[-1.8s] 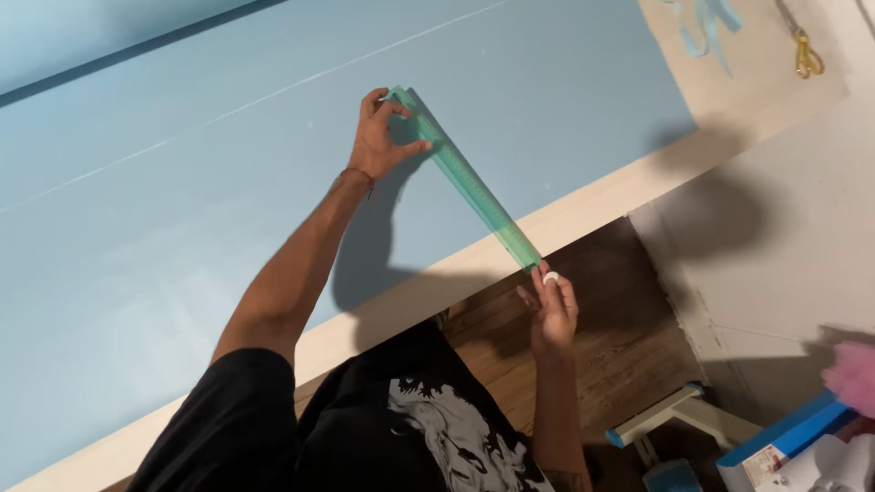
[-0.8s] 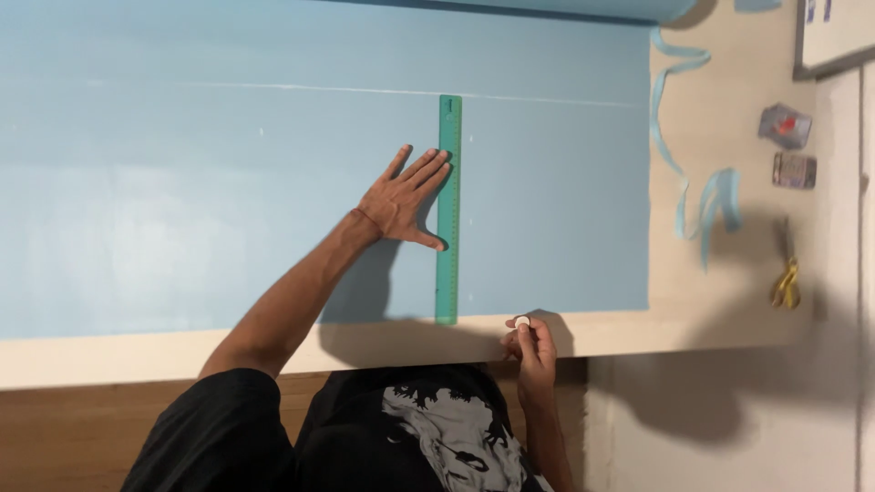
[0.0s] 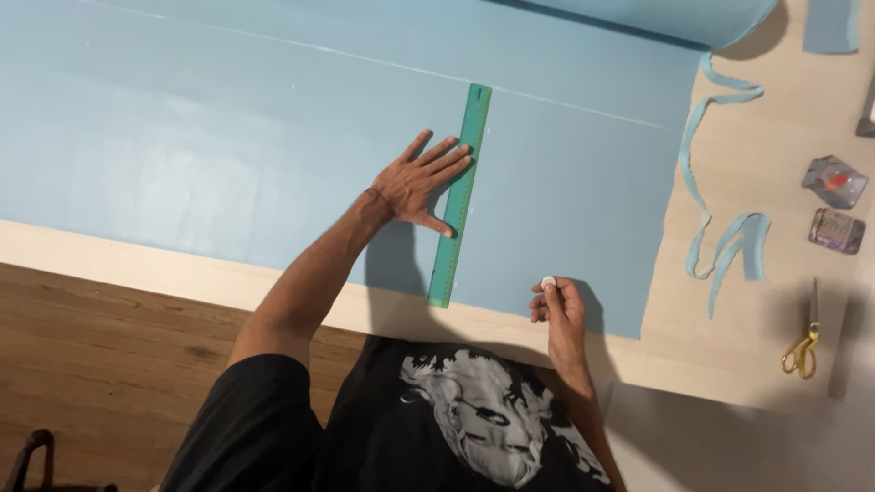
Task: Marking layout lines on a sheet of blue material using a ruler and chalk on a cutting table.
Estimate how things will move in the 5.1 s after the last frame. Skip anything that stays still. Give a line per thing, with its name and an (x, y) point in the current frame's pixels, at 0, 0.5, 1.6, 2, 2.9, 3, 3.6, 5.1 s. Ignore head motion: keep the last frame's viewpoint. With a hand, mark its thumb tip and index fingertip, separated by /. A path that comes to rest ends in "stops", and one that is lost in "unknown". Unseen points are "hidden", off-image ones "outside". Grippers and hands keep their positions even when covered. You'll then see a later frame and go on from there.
green plastic ruler: (459, 195) (460, 195) (461, 195) (461, 196) (465, 198) (466, 198) (465, 197) (370, 201)
white tailor's chalk: (548, 283) (548, 282) (546, 281) (548, 279) (515, 99) (509, 92) (498, 135) (504, 280)
left hand: (451, 240)/(471, 158) (454, 239)/(474, 158) (455, 240)/(475, 160) (455, 240)/(476, 161) (459, 242)/(480, 161) (460, 240)/(479, 161) (459, 241)/(478, 161) (367, 247)/(381, 162)
right hand: (550, 285)/(545, 282) (548, 283)/(544, 280) (547, 284)/(543, 281) (548, 282)/(544, 280) (518, 101)/(518, 93) (510, 92)/(511, 87) (496, 135)/(500, 129) (505, 285)/(508, 276)

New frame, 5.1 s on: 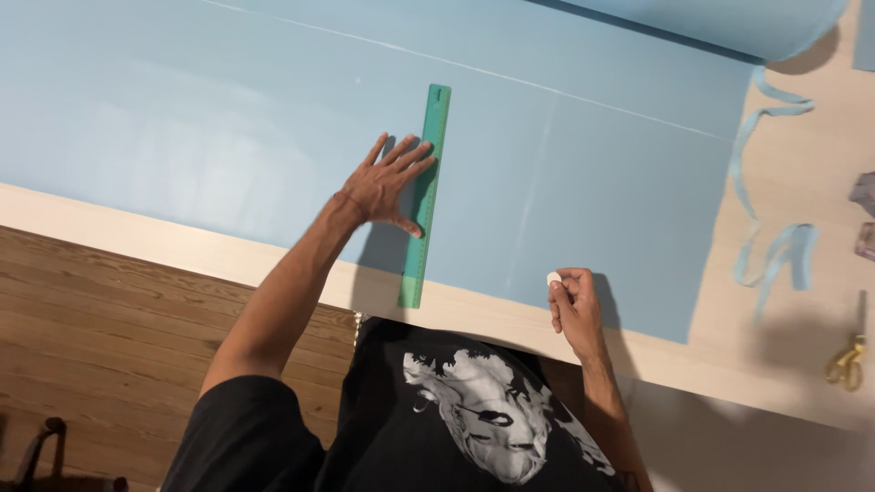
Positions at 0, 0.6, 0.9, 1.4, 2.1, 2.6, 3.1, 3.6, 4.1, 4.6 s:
green plastic ruler: (425, 195) (359, 188) (295, 168) (312, 149) (318, 137) stops
white tailor's chalk: (554, 279) (433, 268) (427, 266) (414, 245) (410, 243) (409, 243) (407, 241) (397, 223) (369, 94) (383, 52)
left hand: (419, 241)/(437, 158) (341, 241)/(380, 189) (288, 228)/(313, 169) (301, 201)/(324, 123) (306, 191)/(328, 113) stops
right hand: (556, 283)/(558, 275) (433, 272)/(441, 265) (427, 271)/(435, 264) (413, 250)/(422, 242) (410, 248)/(419, 240) (410, 248)/(418, 240) (408, 246)/(416, 239) (398, 228)/(406, 220) (369, 95)/(375, 89) (384, 50)/(390, 45)

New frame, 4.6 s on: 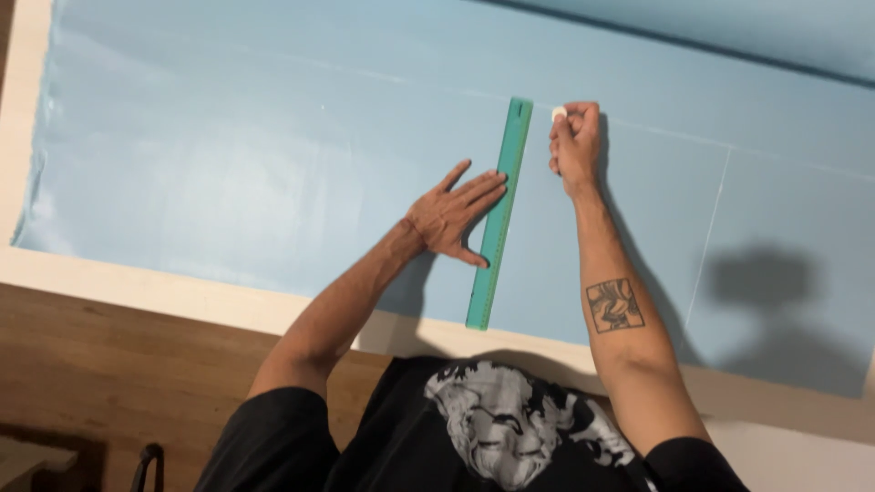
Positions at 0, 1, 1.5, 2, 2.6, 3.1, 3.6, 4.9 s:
green plastic ruler: (499, 213) (501, 215) (500, 214) (499, 216) (487, 214) (416, 223) (379, 208) (280, 168)
white tailor's chalk: (559, 113) (553, 130) (541, 101) (521, 189) (553, 300) (574, 308) (528, 296) (373, 279)
left hand: (489, 270)/(508, 187) (489, 269)/(508, 186) (491, 269)/(510, 185) (490, 269)/(508, 186) (477, 269)/(493, 184) (413, 277)/(420, 191) (375, 263)/(381, 175) (274, 225)/(290, 139)
right hand: (562, 113)/(567, 106) (555, 133)/(559, 127) (543, 99)/(546, 92) (522, 191)/(524, 179) (555, 304)/(555, 295) (578, 313)/(575, 302) (532, 301)/(530, 290) (373, 284)/(379, 273)

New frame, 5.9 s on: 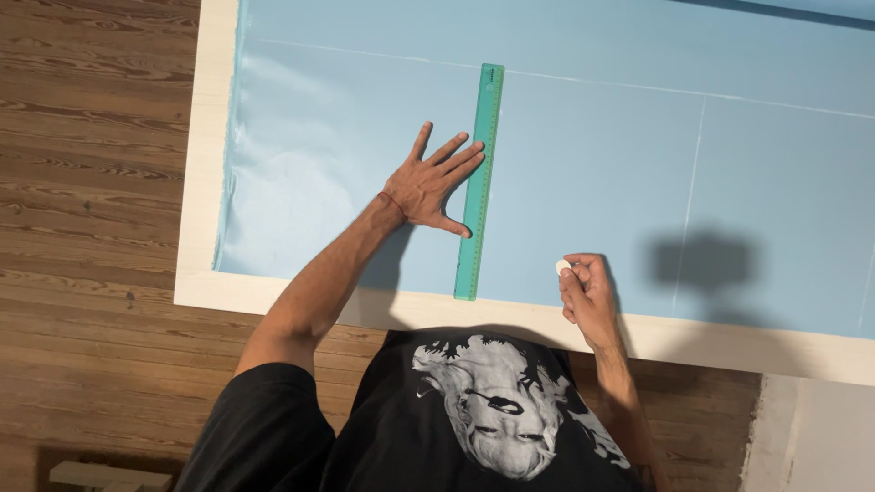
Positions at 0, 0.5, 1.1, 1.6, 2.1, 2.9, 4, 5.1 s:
green plastic ruler: (479, 183) (479, 181) (478, 181) (477, 183) (477, 183) (477, 183) (380, 190) (260, 167)
white tailor's chalk: (563, 267) (560, 265) (547, 245) (519, 105) (509, 69) (503, 68) (535, 290) (390, 267)
left hand: (473, 237)/(485, 153) (472, 238)/(484, 154) (472, 238)/(484, 154) (471, 239)/(483, 155) (472, 238)/(484, 156) (472, 236)/(482, 155) (382, 250)/(383, 160) (251, 225)/(260, 136)
right hand: (566, 272)/(567, 260) (564, 270)/(564, 259) (551, 248)/(550, 239) (521, 103)/(523, 98) (508, 71)/(510, 64) (505, 71)/(505, 69) (541, 293)/(537, 285) (393, 272)/(397, 261)

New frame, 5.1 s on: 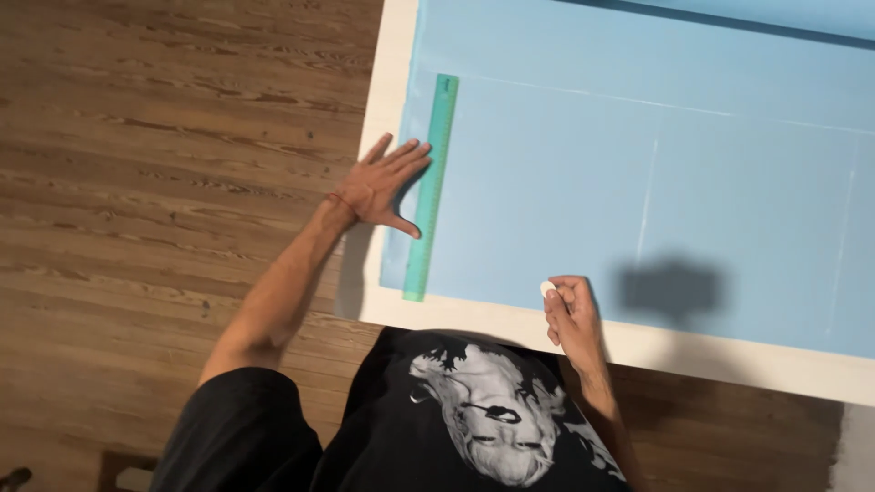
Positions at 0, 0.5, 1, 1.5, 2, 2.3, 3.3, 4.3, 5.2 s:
white tailor's chalk: (547, 288) (509, 283) (501, 277) (496, 284) (491, 281) (491, 280) (486, 263) (493, 259) (473, 89)
right hand: (553, 293)/(552, 282) (514, 287)/(511, 276) (505, 280)/(502, 269) (500, 287)/(498, 276) (497, 285)/(494, 273) (497, 285)/(494, 273) (490, 266)/(489, 256) (498, 262)/(499, 250) (473, 87)/(476, 83)

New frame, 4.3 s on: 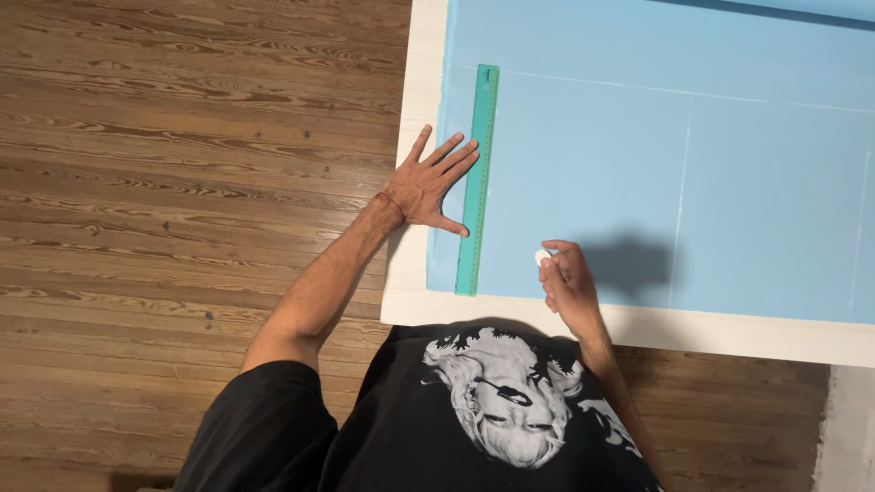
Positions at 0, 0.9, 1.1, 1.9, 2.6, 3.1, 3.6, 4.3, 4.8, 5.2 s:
green plastic ruler: (477, 180) (476, 182) (477, 183) (476, 181) (475, 182) (477, 182) (480, 181) (456, 181) (352, 195) (447, 235)
white tailor's chalk: (543, 257) (510, 86) (508, 73) (500, 66) (505, 66) (498, 176) (490, 291) (558, 283) (581, 299) (660, 335)
left hand: (472, 237)/(480, 153) (470, 239)/(479, 154) (470, 239)/(478, 155) (469, 238)/(477, 154) (470, 239)/(477, 154) (470, 241)/(478, 156) (473, 239)/(481, 152) (461, 226)/(441, 184) (364, 242)/(348, 229) (472, 290)/(456, 262)
right hand: (549, 260)/(546, 247) (512, 84)/(513, 80) (508, 72)/(510, 67) (505, 61)/(503, 65) (504, 65)/(506, 62) (499, 89)/(502, 88) (494, 300)/(495, 300) (562, 284)/(559, 275) (588, 304)/(581, 292) (665, 337)/(657, 329)

